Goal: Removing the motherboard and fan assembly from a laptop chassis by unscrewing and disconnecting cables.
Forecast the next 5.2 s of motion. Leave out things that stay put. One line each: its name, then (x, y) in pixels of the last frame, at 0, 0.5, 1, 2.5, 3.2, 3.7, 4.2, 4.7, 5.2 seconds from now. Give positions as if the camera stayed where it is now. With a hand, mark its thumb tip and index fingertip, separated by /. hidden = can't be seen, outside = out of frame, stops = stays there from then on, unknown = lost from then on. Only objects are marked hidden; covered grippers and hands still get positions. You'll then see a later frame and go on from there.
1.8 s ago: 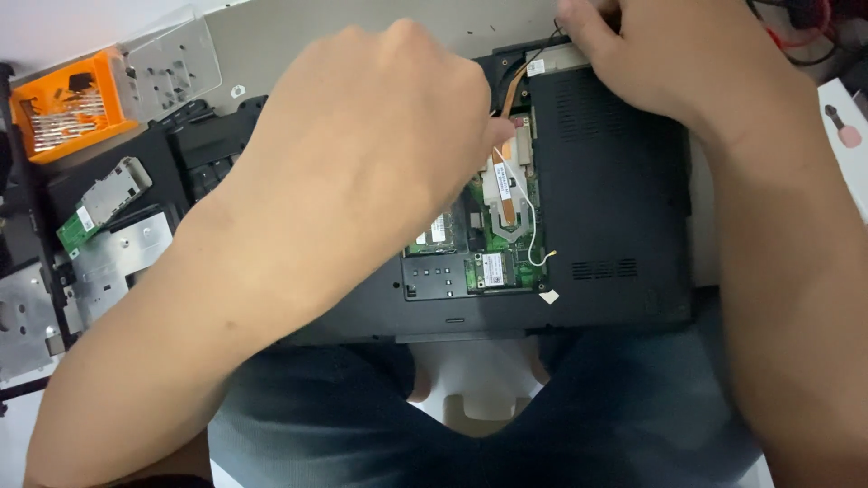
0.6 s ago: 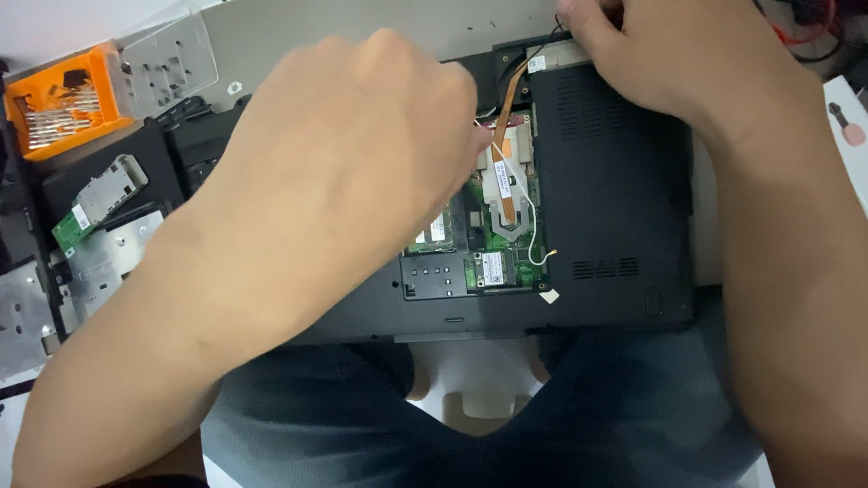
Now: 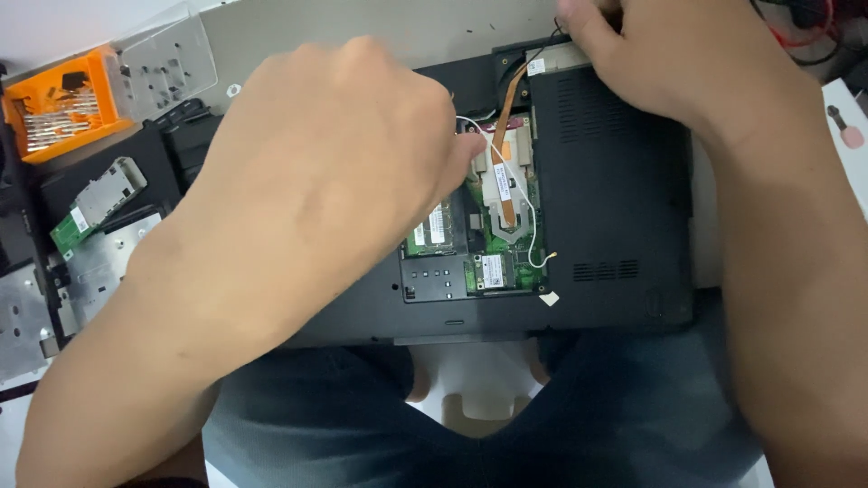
left hand: (465, 131)/(386, 144) (408, 100)/(392, 79) (421, 110)/(419, 102) (497, 52)/(440, 37) (522, 55)/(457, 22) (509, 59)/(437, 38) (467, 55)/(439, 45) (479, 40)/(441, 10) (468, 49)/(415, 55)
right hand: (589, 1)/(613, 26) (590, 10)/(620, 37) (587, 14)/(620, 37) (606, 1)/(633, 29) outside/(630, 18) outside/(629, 26) (598, 1)/(630, 32) (602, 1)/(630, 26) (599, 1)/(626, 23)

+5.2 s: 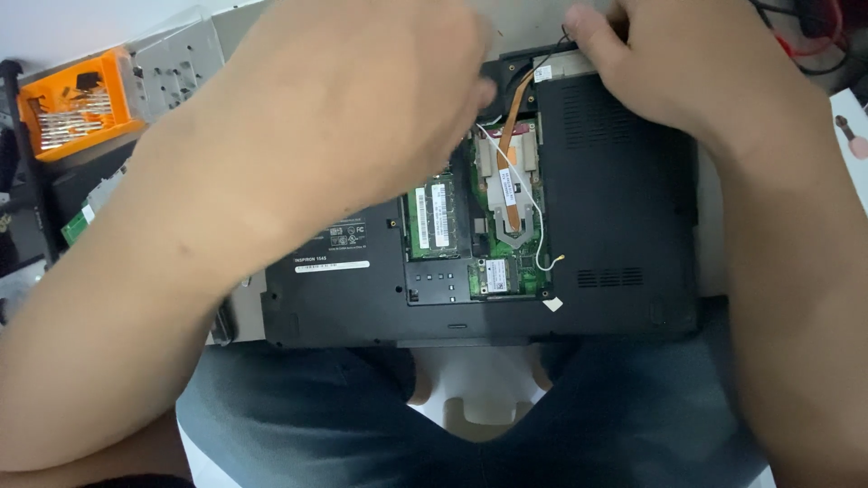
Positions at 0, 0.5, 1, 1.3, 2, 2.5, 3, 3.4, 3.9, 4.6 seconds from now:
left hand: (467, 57)/(416, 63) (506, 64)/(483, 33) (508, 63)/(535, 33) (508, 51)/(486, 73) (514, 62)/(479, 54) (519, 71)/(527, 57) (511, 67)/(542, 65) (538, 59)/(545, 63) (540, 68)/(519, 57) (503, 34)/(484, 60)
right hand: (597, 10)/(624, 31) (586, 20)/(618, 45) (589, 20)/(614, 42) (597, 23)/(615, 35) (580, 25)/(612, 51) (577, 29)/(608, 53) (565, 49)/(607, 60) (570, 35)/(607, 59) (579, 38)/(606, 58) (572, 32)/(601, 55)

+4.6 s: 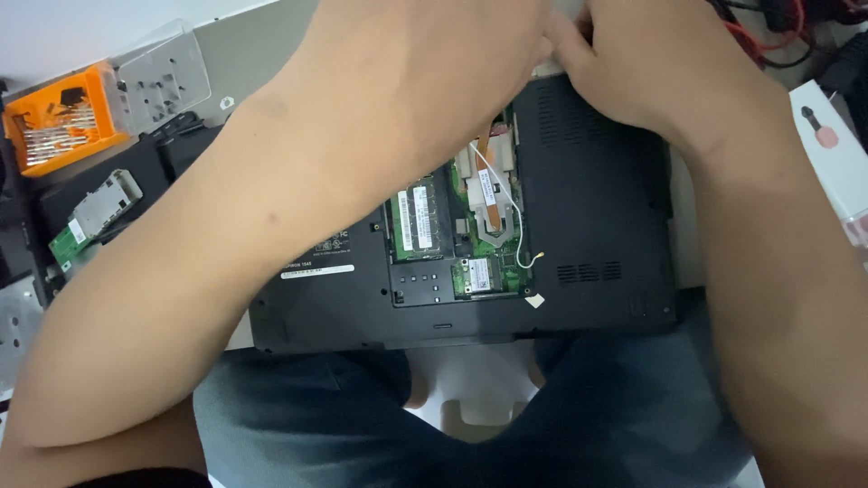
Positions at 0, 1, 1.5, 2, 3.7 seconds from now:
thin black antenna wire: hidden (532, 49) (546, 40) (547, 38) (538, 44)
left hand: (498, 24)/(479, 51) (551, 115)/(502, 116) (537, 113)/(518, 87) (556, 122)/(527, 52) (534, 101)/(483, 112)

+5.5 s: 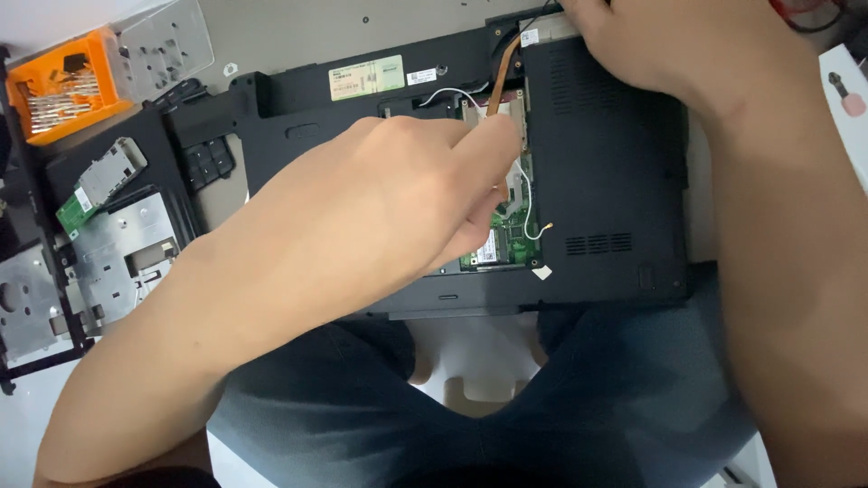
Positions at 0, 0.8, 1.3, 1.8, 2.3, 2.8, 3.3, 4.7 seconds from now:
heatsink with copper heat pipe: (495, 108) (495, 108) (495, 108) (495, 108) (495, 108) (511, 114) (468, 112) (448, 101)
thin black antenna wire: (536, 18) (513, 16) hidden hidden hidden hidden hidden hidden
left hand: (480, 207)/(468, 175) (520, 215)/(502, 204) (529, 196)/(466, 177) (504, 188)/(482, 179) (520, 180)/(457, 185) (515, 180)/(475, 162) (272, 141)/(282, 180) (280, 141)/(286, 181)

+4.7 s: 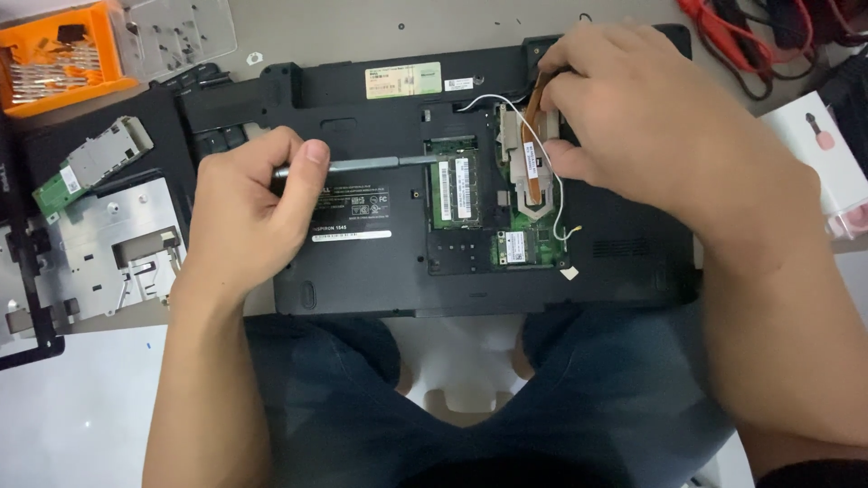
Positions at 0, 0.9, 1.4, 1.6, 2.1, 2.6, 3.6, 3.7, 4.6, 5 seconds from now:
heatsink with copper heat pipe: (528, 136) (518, 130) (522, 126) (525, 129) (529, 127) (534, 124) (525, 124) (526, 127) (468, 264) (405, 290)
silver precision screwdriver: (361, 164) (381, 163) (340, 174) (354, 230) stops
thin black antenna wire: hidden hidden hidden hidden (571, 32) (571, 26) (572, 14) (573, 24) (552, 75) (561, 55)
left hand: (314, 148)/(312, 190) (349, 168)/(330, 168) (492, 142)/(467, 157) (501, 139)/(479, 147) (491, 143)/(493, 144) (492, 143)/(493, 147) (488, 142)/(493, 134) (487, 147)/(495, 142) (448, 263)/(455, 246) (394, 288)/(409, 267)
right hand: (566, 149)/(568, 115) (548, 149)/(561, 106) (553, 152)/(553, 105) (550, 155)/(552, 109) (662, 46)/(641, 1) (588, 66)/(581, 30) (574, 41)/(565, 7) (576, 50)/(573, 8) (587, 47)/(590, 31) (599, 12)/(602, 12)

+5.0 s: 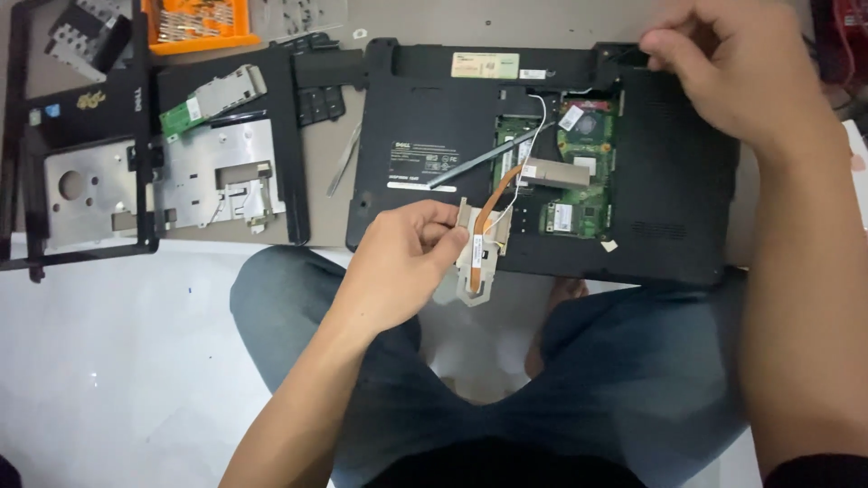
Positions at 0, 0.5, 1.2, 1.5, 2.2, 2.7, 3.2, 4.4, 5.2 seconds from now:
heatsink with copper heat pipe: (481, 228) (437, 249) (472, 97) (483, 100) (477, 109) (484, 114) (479, 116) (472, 115) (481, 128)
left hand: (456, 240)/(466, 228) (413, 262)/(427, 248) (446, 108)/(449, 98) (453, 113)/(458, 101) (452, 123)/(453, 105) (460, 127)/(458, 109) (455, 127)/(455, 110) (448, 125)/(448, 108) (456, 141)/(462, 117)
right hand: (655, 38)/(658, 38) (654, 40)/(659, 16) (509, 144)/(494, 139) (514, 148)/(510, 139) (505, 136)/(508, 153) (509, 141)/(514, 155) (505, 153)/(511, 154) (506, 141)/(501, 151) (531, 105)/(520, 113)

